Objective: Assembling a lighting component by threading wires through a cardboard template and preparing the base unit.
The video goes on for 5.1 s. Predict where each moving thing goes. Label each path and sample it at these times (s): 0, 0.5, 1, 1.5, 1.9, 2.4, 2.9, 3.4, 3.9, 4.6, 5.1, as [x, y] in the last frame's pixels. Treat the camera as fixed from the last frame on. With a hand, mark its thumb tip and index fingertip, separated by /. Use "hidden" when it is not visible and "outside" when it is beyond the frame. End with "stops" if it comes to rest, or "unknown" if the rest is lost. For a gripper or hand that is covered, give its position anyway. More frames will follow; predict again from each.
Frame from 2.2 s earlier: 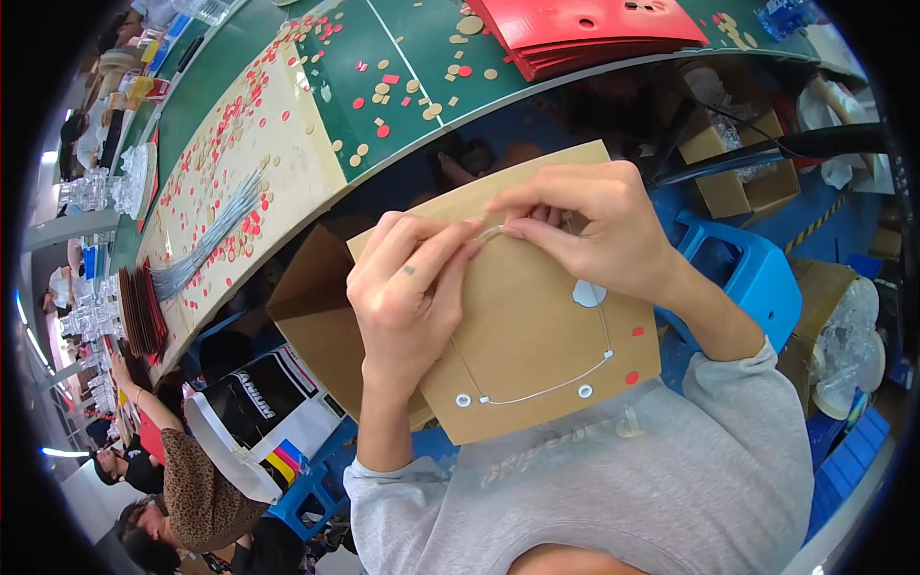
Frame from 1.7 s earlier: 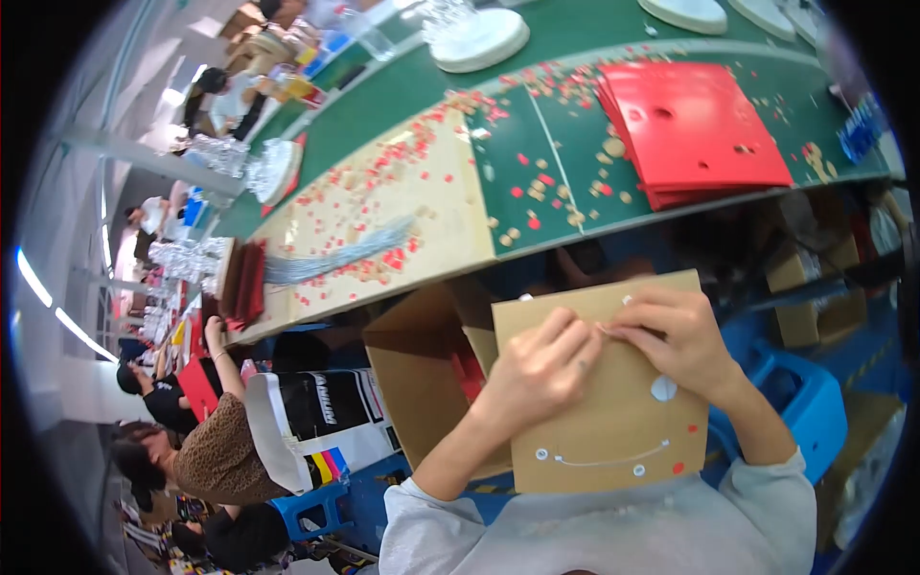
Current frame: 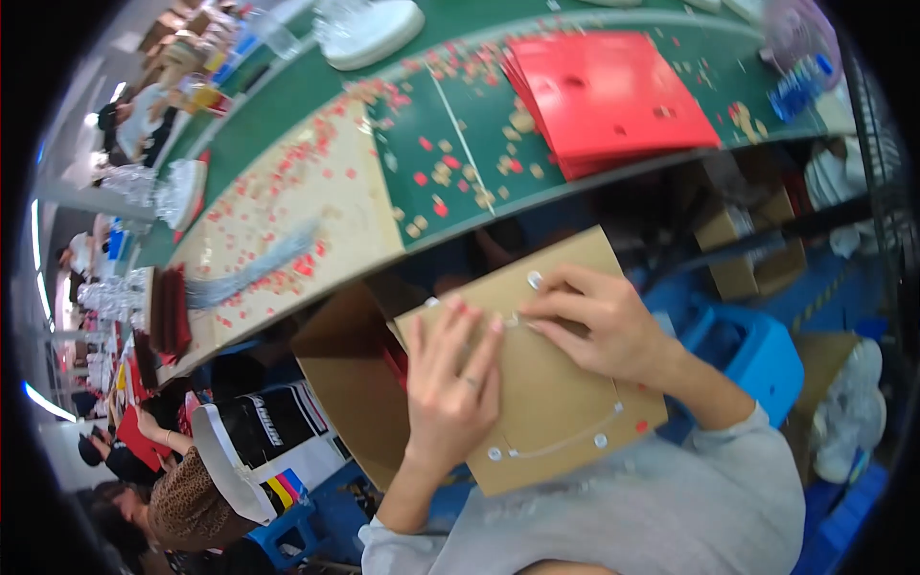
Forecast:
red and brown cardboard template: [532, 367] [541, 370] [552, 368] [558, 366] [534, 372] [536, 374] [536, 355] [585, 332] outside [439, 26] [440, 39]
clear tower lamp with white base: hidden hidden hidden hidden hidden hidden hidden hidden outside outside [427, 6]
clear tower lamp with white base: [367, 27] [367, 27] [367, 27] [367, 27] [367, 27] [367, 27] [367, 27] [367, 27] [367, 27] [367, 27] [180, 168]
thin silver tie wire: [513, 321] [518, 322] [532, 316] [535, 310] [517, 314] [520, 307] [544, 292] [571, 264] hidden hidden hidden
left hand: [485, 361]/[497, 322] [496, 347]/[514, 315] [504, 345]/[520, 312] [515, 342]/[531, 305] [508, 353]/[522, 299] [510, 350]/[518, 307] [510, 340]/[519, 300] [434, 302]/[442, 276] [394, 198]/[387, 188] [418, 216]/[405, 202] [414, 211]/[397, 201]
right hand: [533, 330]/[536, 307] [530, 334]/[544, 314] [551, 320]/[551, 309] [575, 321]/[551, 300] [536, 308]/[528, 297] [533, 305]/[525, 279] [584, 238]/[571, 220] [590, 320]/[588, 287] outside outside outside

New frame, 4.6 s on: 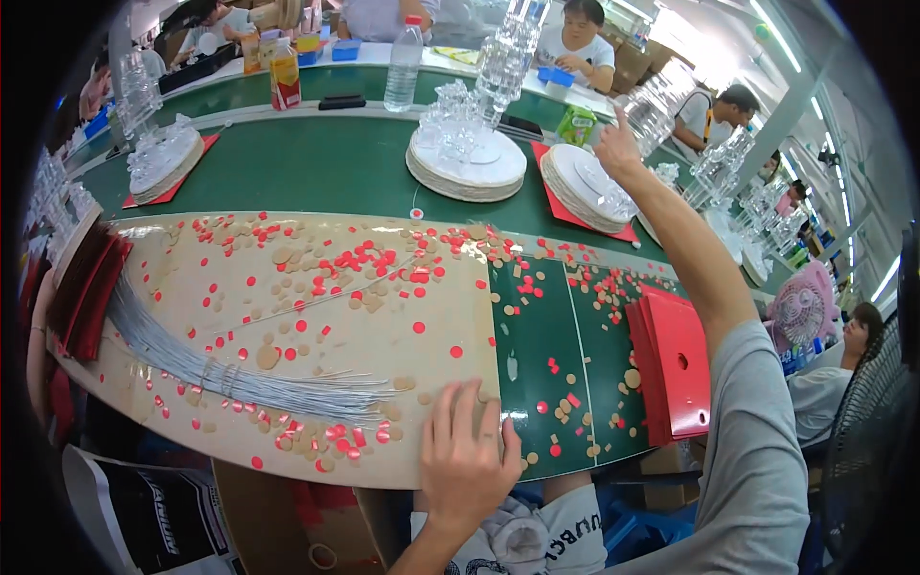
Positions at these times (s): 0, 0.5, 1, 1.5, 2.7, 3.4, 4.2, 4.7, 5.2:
clear tower lamp with white base: [608, 168] [585, 182] [585, 182] [585, 182] [585, 182] [585, 182] [585, 182] hidden hidden
clear tower lamp with white base: [470, 138] [452, 139] [468, 104] [355, 563] [544, 536] [538, 528] [517, 522] [545, 512] hidden
red and brown cardboard template: [684, 359] [684, 359] [684, 359] [684, 359] [684, 359] [684, 359] [676, 361] [761, 415] [599, 561]
left hand: [500, 426]/[492, 405] [502, 422]/[487, 402] [493, 408]/[478, 382] outside/[313, 569] outside outside outside/[469, 570] outside/[485, 561] outside/[469, 567]
right hand: [603, 151]/[606, 155] [494, 4]/[514, 6] outside outside outside outside [670, 413]/[675, 370] [837, 418]/[833, 399] [661, 491]/[648, 465]

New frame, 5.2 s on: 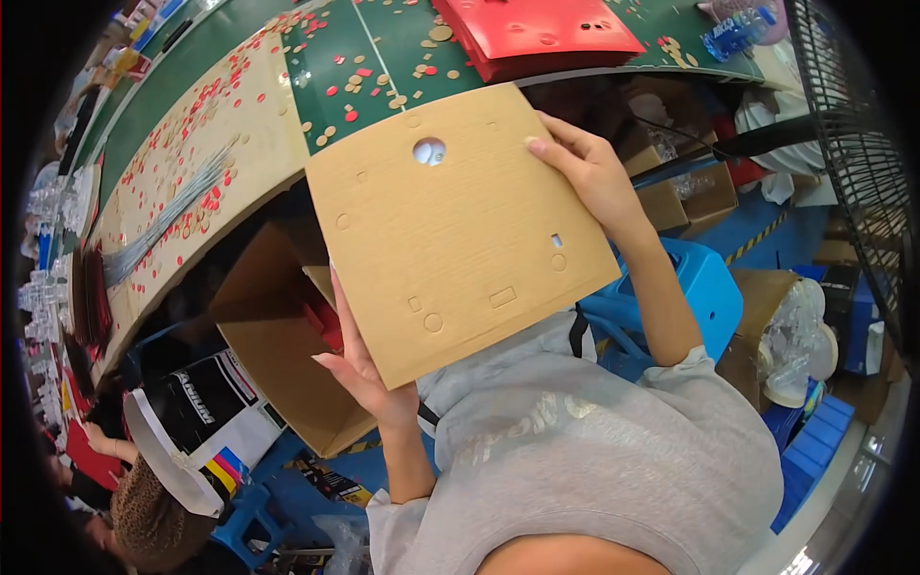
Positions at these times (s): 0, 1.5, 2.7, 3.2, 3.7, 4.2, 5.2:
red and brown cardboard template: [457, 230] [446, 241] [430, 233] [426, 234] [431, 233] [426, 218] [417, 228]
left hand: [321, 339]/[338, 274] [369, 264]/[310, 214] [432, 328]/[307, 281] [378, 324]/[404, 317] [392, 327]/[344, 293] [466, 293]/[426, 222] [454, 308]/[437, 254]
right hand: [534, 135]/[520, 116] [507, 198]/[516, 123] [496, 323]/[477, 223] [489, 332]/[470, 230] [496, 331]/[473, 230] [466, 373]/[473, 366] [256, 112]/[256, 111]

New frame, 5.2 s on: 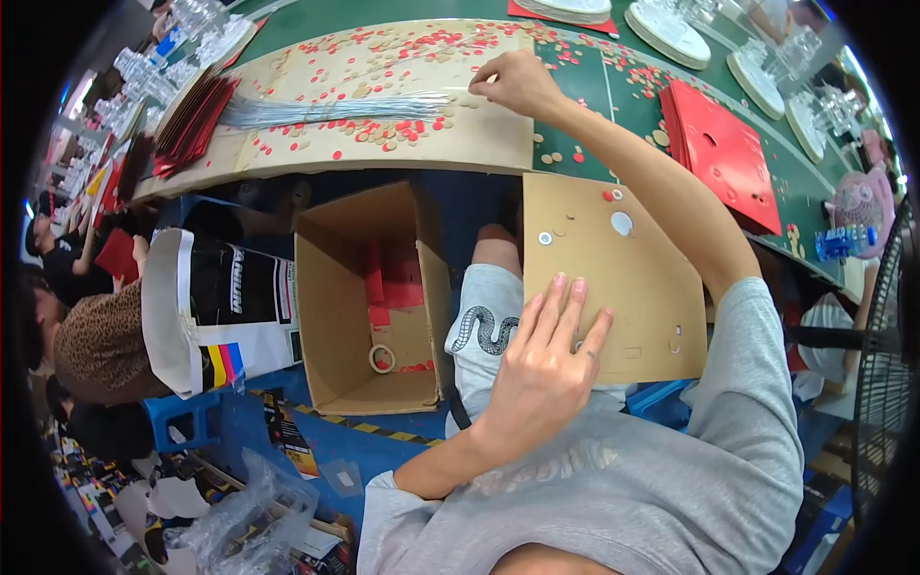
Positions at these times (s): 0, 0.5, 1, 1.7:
red and brown cardboard template: [611, 280] [613, 281] [628, 315] [612, 307]
thin silver tie wire: [438, 91] [804, 273] [799, 313] [781, 387]
left hand: [586, 353]/[601, 306] [607, 364]/[610, 312] [611, 387]/[639, 330] [602, 400]/[644, 354]
right hand: [482, 88]/[478, 86] [835, 346]/[833, 318] unknown

